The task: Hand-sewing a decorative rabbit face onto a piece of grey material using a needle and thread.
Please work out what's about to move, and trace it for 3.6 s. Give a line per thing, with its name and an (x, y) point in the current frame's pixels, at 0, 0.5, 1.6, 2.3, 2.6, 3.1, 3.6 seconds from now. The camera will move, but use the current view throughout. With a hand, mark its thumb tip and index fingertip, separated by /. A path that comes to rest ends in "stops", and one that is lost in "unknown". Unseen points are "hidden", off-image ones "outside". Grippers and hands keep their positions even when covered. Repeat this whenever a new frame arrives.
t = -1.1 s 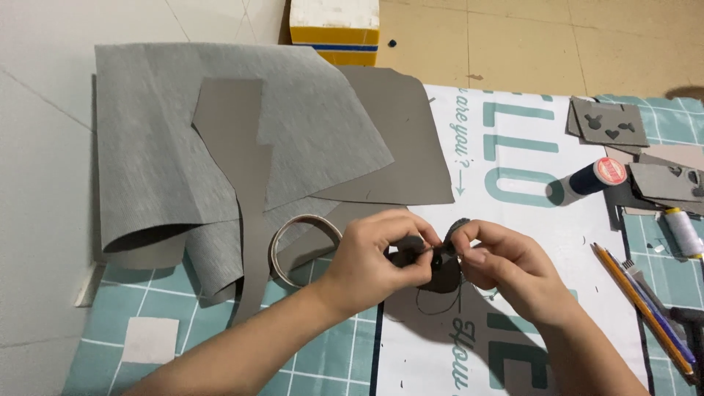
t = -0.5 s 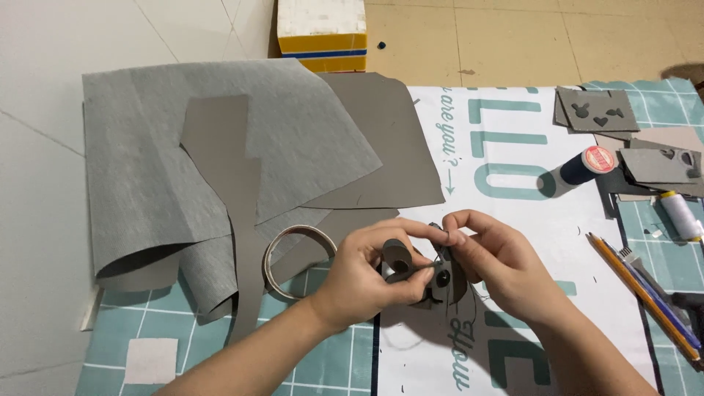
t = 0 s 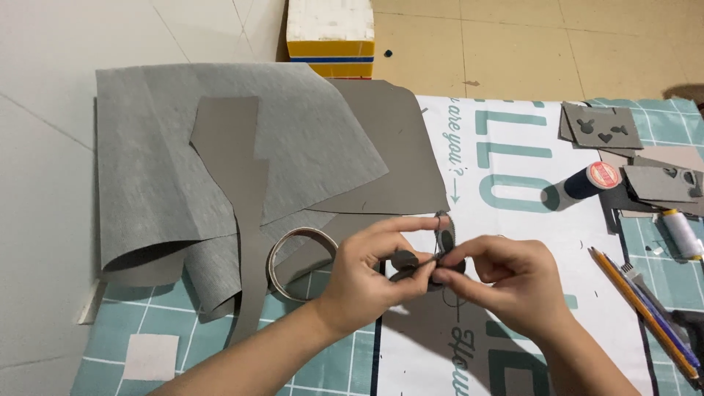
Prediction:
grey fabric rabbit face: (437, 270) (434, 262) (442, 296) (439, 308) (435, 305) (450, 331) (438, 306)
needle with dark thread: (438, 262) (458, 277) (475, 234) (489, 223) (482, 221) (497, 234) (495, 213)
left hand: (432, 265)/(426, 273) (425, 253)/(416, 262) (439, 283)/(439, 278) (445, 291)/(446, 286) (450, 291)/(447, 277) (466, 324)/(470, 311) (453, 291)/(451, 282)
right hand: (442, 275)/(449, 266) (459, 283)/(468, 284) (485, 230)/(487, 229) (501, 211)/(506, 213) (492, 213)/(496, 215) (515, 220)/(510, 224) (508, 202)/(513, 203)

